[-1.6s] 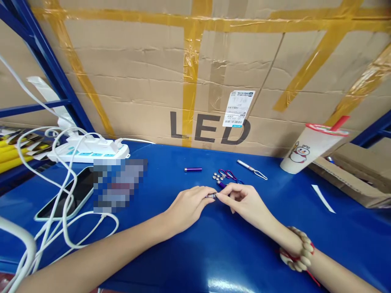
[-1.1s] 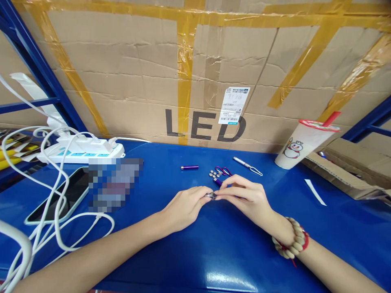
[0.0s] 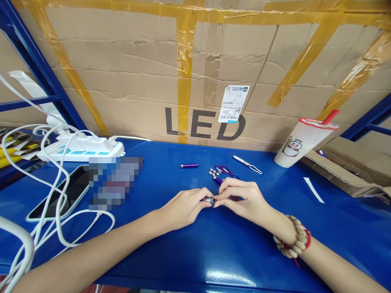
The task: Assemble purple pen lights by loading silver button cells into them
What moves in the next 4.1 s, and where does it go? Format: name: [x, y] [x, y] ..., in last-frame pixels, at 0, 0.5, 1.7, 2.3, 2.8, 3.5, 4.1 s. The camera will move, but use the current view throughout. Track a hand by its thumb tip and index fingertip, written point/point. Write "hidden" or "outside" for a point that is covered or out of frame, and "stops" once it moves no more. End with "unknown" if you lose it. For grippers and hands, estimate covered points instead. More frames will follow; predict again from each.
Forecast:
left hand: [209, 202]/[212, 204] [208, 199]/[211, 198] [211, 203]/[213, 204] [208, 198]/[213, 198] [209, 200]/[210, 201] [208, 195]/[211, 192] [208, 196]/[210, 198]
right hand: [216, 202]/[216, 202] [211, 199]/[216, 201] [211, 206]/[217, 203] [212, 199]/[217, 195] [212, 200]/[215, 200] [210, 196]/[216, 200] [219, 197]/[213, 195]

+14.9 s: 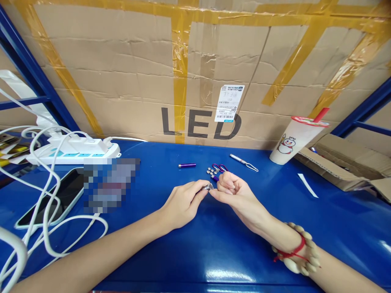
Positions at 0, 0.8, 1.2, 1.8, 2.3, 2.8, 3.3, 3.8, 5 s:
blue-purple pen light with silver end: [206, 187] [204, 185] [203, 185] [205, 185] [204, 186] [205, 186] [205, 196] [203, 195] [205, 189]
left hand: [206, 190]/[210, 188] [204, 187]/[208, 186] [204, 187]/[208, 186] [204, 188]/[208, 185] [204, 188]/[208, 186] [204, 188]/[207, 190] [204, 197]/[206, 200] [204, 197]/[206, 197] [206, 191]/[209, 189]
right hand: [211, 194]/[231, 189] [211, 190]/[233, 187] [213, 189]/[234, 187] [209, 197]/[231, 189] [211, 193]/[230, 189] [211, 187]/[208, 181] [207, 198]/[213, 197] [206, 196]/[215, 196] [209, 188]/[211, 188]

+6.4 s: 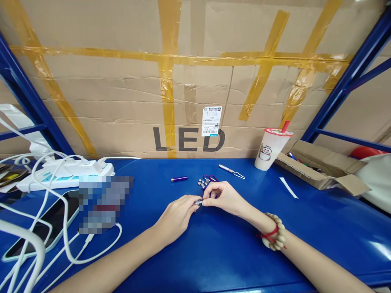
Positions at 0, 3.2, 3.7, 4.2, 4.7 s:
blue-purple pen light with silver end: [198, 203] [189, 201] [189, 201] [192, 200] [192, 203]

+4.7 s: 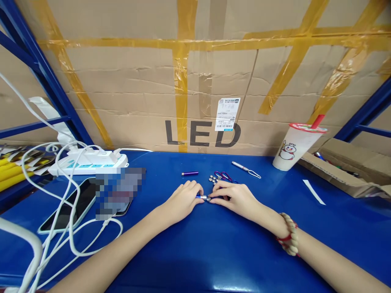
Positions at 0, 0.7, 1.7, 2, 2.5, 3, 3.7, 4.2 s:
blue-purple pen light with silver end: [202, 198] [210, 195] [221, 195] [219, 191] [219, 192] [222, 194] [216, 200] [212, 199]
left hand: [203, 199]/[201, 197] [207, 198]/[207, 198] [209, 200]/[216, 192] [207, 195]/[213, 191] [206, 195]/[212, 195] [207, 198]/[213, 199] [210, 204]/[212, 205] [210, 202]/[208, 204]
right hand: [212, 200]/[209, 199] [213, 199]/[214, 198] [212, 203]/[219, 201] [212, 196]/[216, 198] [216, 195]/[214, 191] [218, 197]/[215, 195] [214, 202]/[216, 202] [212, 204]/[214, 201]

